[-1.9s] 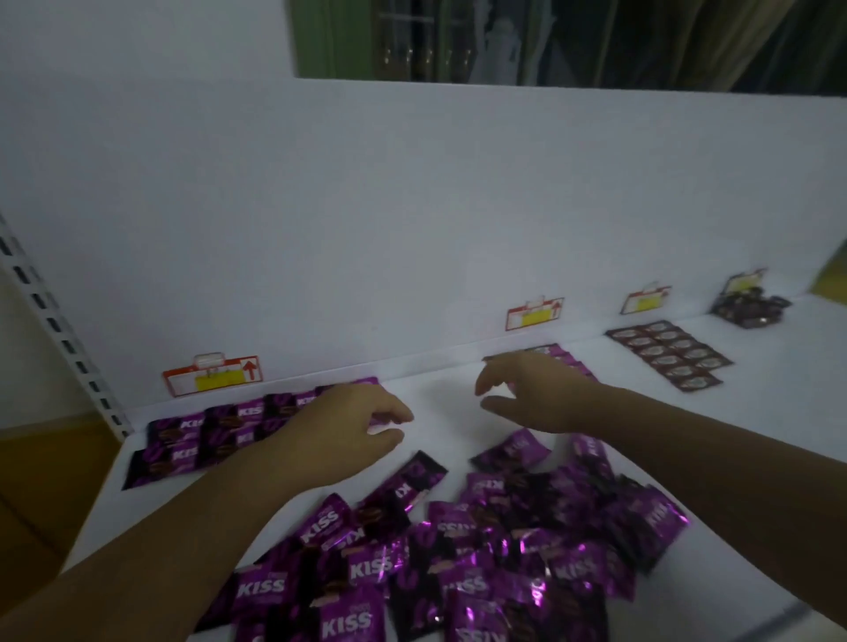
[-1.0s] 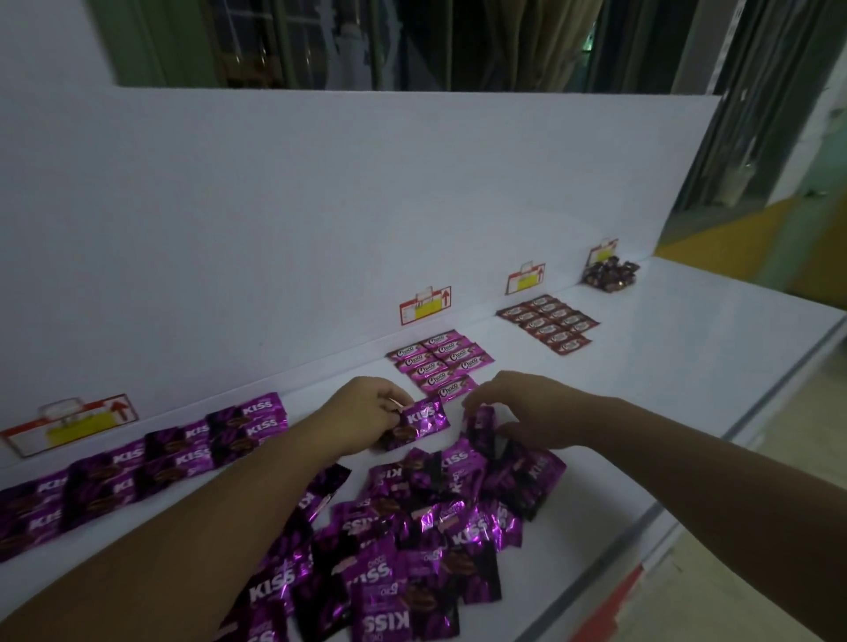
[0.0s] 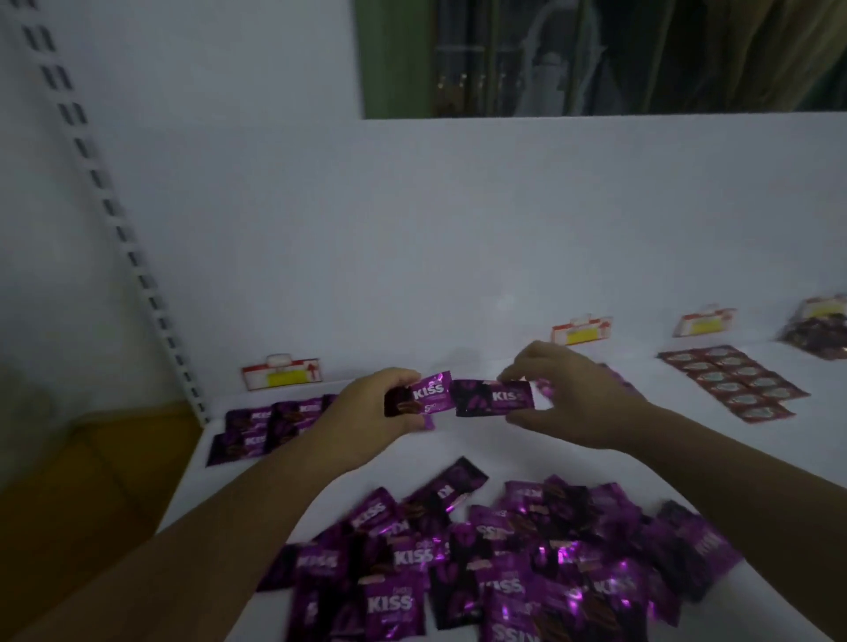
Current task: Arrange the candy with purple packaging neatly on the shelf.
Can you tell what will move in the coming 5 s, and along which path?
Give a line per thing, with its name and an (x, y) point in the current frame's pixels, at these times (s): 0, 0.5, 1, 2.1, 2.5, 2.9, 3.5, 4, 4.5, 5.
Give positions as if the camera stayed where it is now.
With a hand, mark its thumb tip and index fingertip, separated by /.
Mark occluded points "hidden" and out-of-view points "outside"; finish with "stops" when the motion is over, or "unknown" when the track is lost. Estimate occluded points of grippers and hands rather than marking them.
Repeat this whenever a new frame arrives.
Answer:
purple KISS candy packet: (420, 396) (217, 428) (233, 471) (222, 476) stops
purple KISS candy packet: (492, 397) (331, 395) (326, 406) (286, 462) stops
purple KISS candy packet: (302, 565) (302, 565) (302, 565) (302, 565) (301, 563) (299, 559) (278, 485) (258, 480) (318, 446) (422, 396)
purple KISS candy packet: (361, 519) (361, 519) (361, 519) (361, 519) (361, 519) (382, 511) (395, 440) (355, 443) (354, 447) (353, 451)
left hand: (426, 416)/(425, 375) (219, 439)/(222, 405) (232, 471)/(238, 439) (234, 478)/(239, 442) (313, 595)/(336, 534) (312, 579)/(332, 523) (267, 465)/(286, 458) (228, 483)/(266, 468) (303, 441)/(322, 420) (338, 436)/(357, 424)
right hand: (502, 414)/(495, 383) (342, 414)/(339, 385) (328, 422)/(329, 402) (306, 460)/(306, 434) (370, 516)/(344, 496) (386, 534)/(364, 511) (400, 462)/(387, 424) (350, 459)/(345, 433) (347, 458)/(336, 412) (431, 408)/(424, 379)

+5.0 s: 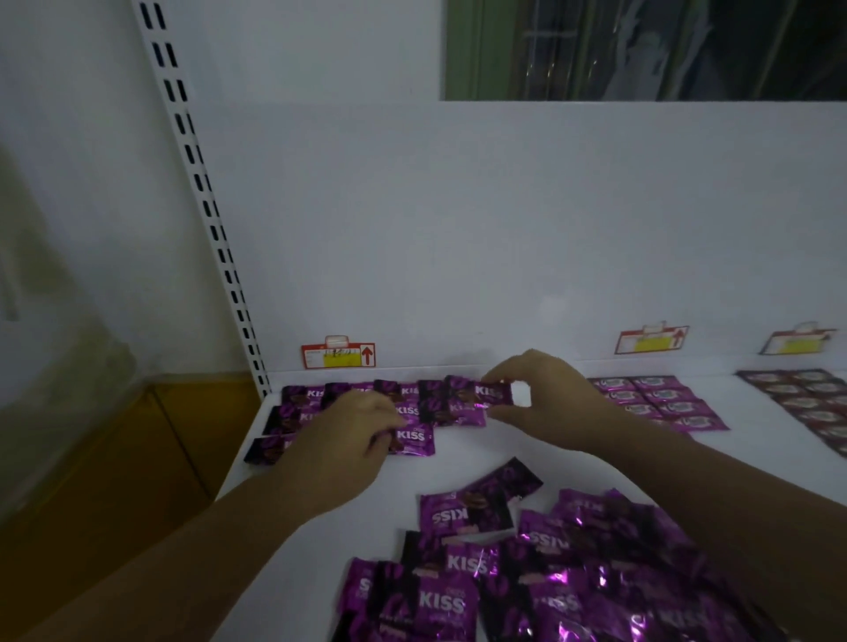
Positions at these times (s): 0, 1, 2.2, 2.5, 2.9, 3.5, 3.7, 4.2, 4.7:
purple KISS candy packet: (478, 392) (463, 439) stops
purple KISS candy packet: (464, 512) (474, 505) (356, 431) (302, 437) (253, 440) (210, 443) (195, 433) (192, 443) (243, 453)
purple KISS candy packet: (506, 482) (512, 484) (452, 432) (400, 446) (351, 450) (311, 523) (301, 513) (265, 483) (234, 496)
left hand: (391, 423)/(410, 412) (471, 526)/(477, 483) (360, 433)/(364, 411) (309, 438)/(312, 413) (260, 454)/(266, 415) (219, 456)/(216, 421) (203, 454)/(201, 412) (183, 461)/(180, 426) (223, 457)/(236, 433)
right hand: (486, 405)/(480, 374) (516, 506)/(496, 462) (439, 423)/(435, 404) (394, 455)/(396, 430) (350, 482)/(349, 438) (314, 537)/(302, 524) (306, 528)/(301, 517) (264, 495)/(267, 494) (245, 479)/(253, 437)

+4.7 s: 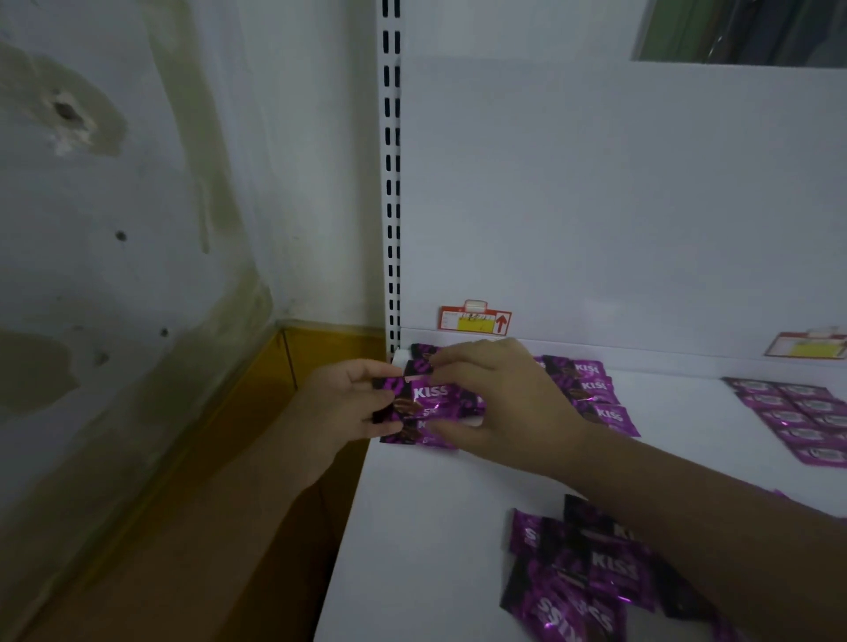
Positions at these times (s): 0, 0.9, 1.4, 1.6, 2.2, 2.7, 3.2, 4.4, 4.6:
purple KISS candy packet: (416, 396) (483, 428) (490, 434) stops
purple KISS candy packet: (557, 613) (557, 613) (557, 613) outside (718, 585) (757, 559) (677, 485) (494, 412) (501, 402)
purple KISS candy packet: hidden hidden hidden hidden hidden hidden (804, 510) (689, 518) (671, 491)
pile of purple candy packets: (629, 569) (629, 569) (629, 569) (722, 568) (772, 564) outside outside stops
left hand: (392, 397)/(405, 377) (432, 433)/(436, 420) (497, 490)/(515, 465) outside/(641, 555) (790, 617)/(770, 505) (817, 600)/(804, 515) (733, 549)/(732, 478) (529, 429)/(521, 389) (527, 434)/(521, 363)
right hand: (427, 419)/(428, 383) (480, 444)/(480, 423) (577, 491)/(556, 456) (634, 603)/(583, 506) outside/(831, 524) outside (827, 517)/(797, 523) (673, 532)/(663, 510) (660, 506)/(645, 480)

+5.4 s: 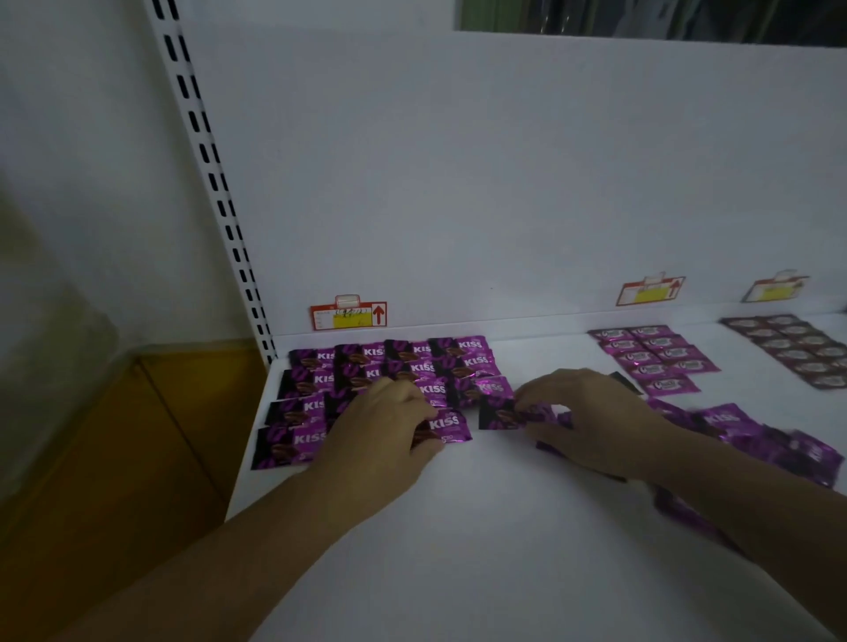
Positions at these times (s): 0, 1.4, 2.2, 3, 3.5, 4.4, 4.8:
purple KISS candy packet: (516, 414) (497, 423) stops
purple KISS candy packet: (612, 396) (612, 396) (612, 396) (611, 389) (587, 366) (529, 368) (414, 372)
purple KISS candy packet: hidden hidden hidden (683, 419) (649, 417) (612, 373) (524, 393)
left hand: (450, 431)/(445, 400) (471, 463)/(458, 407) (499, 460)/(505, 422) (602, 404)/(608, 379) (563, 363)/(585, 366) (525, 397)/(531, 355) (422, 378)/(426, 364)
right hand: (529, 421)/(509, 404) (511, 435)/(500, 424) (640, 363)/(628, 358) (691, 401)/(676, 389) (631, 428)/(612, 411) (622, 383)/(641, 373) (529, 423)/(527, 396)

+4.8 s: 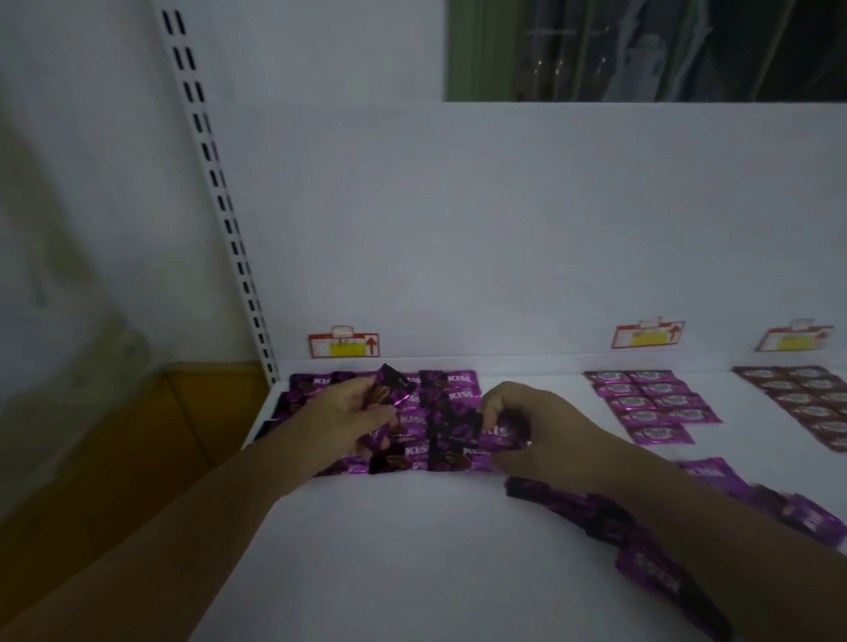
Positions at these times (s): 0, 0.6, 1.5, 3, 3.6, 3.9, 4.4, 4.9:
purple KISS candy packet: (384, 401) (241, 422) (182, 445) (327, 490) stops
purple KISS candy packet: (482, 429) (332, 460) (258, 513) (259, 499) stops
purple KISS candy packet: (675, 582) (675, 582) (675, 582) (675, 582) (675, 582) (675, 582) (676, 580) (606, 535)
purple KISS candy packet: hidden hidden hidden hidden hidden hidden (796, 572) (737, 583)
left hand: (395, 408)/(400, 394) (245, 415)/(260, 405) (182, 432)/(184, 415) (279, 500)/(284, 483) (444, 448)/(448, 403) (577, 485)/(592, 458) (699, 603)/(701, 554) (647, 534)/(640, 495)
right hand: (491, 460)/(486, 432) (362, 442)/(362, 445) (268, 519)/(279, 500) (321, 508)/(323, 485) (483, 501)/(477, 447) (671, 520)/(658, 490) (776, 580)/(776, 557) (731, 603)/(734, 574)

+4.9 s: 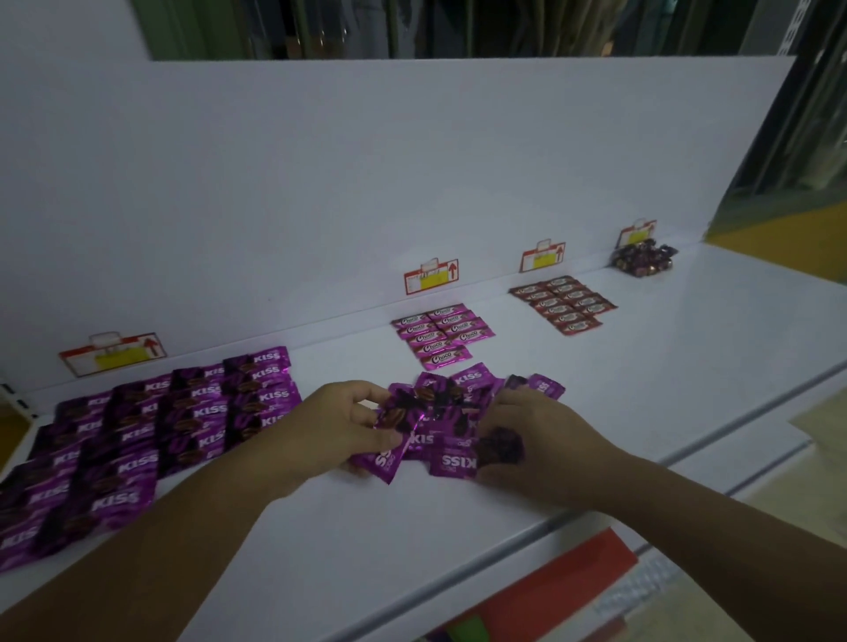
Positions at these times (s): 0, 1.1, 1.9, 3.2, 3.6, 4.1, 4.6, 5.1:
purple KISS candy packet: (381, 453) (95, 468) (35, 466) (254, 424) (267, 451) hidden hidden hidden
purple KISS candy packet: (476, 453) (227, 510) (199, 521) (185, 482) (189, 478) (186, 480) (182, 482) hidden
purple KISS candy packet: hidden hidden hidden hidden hidden (410, 442) (424, 451) (347, 380)
left hand: (405, 440)/(404, 411) (87, 460)/(88, 435) (34, 474)/(32, 443) (197, 466)/(207, 446) (214, 471)/(216, 443) (352, 430)/(366, 421) (392, 434)/(407, 416) (350, 363)/(360, 356)
right hand: (471, 469)/(476, 447) (245, 508)/(233, 498) (207, 536)/(205, 501) (282, 431)/(279, 417) (275, 462)/(277, 449) (427, 391)/(425, 379) (470, 436)/(468, 405) (435, 417)/(440, 439)

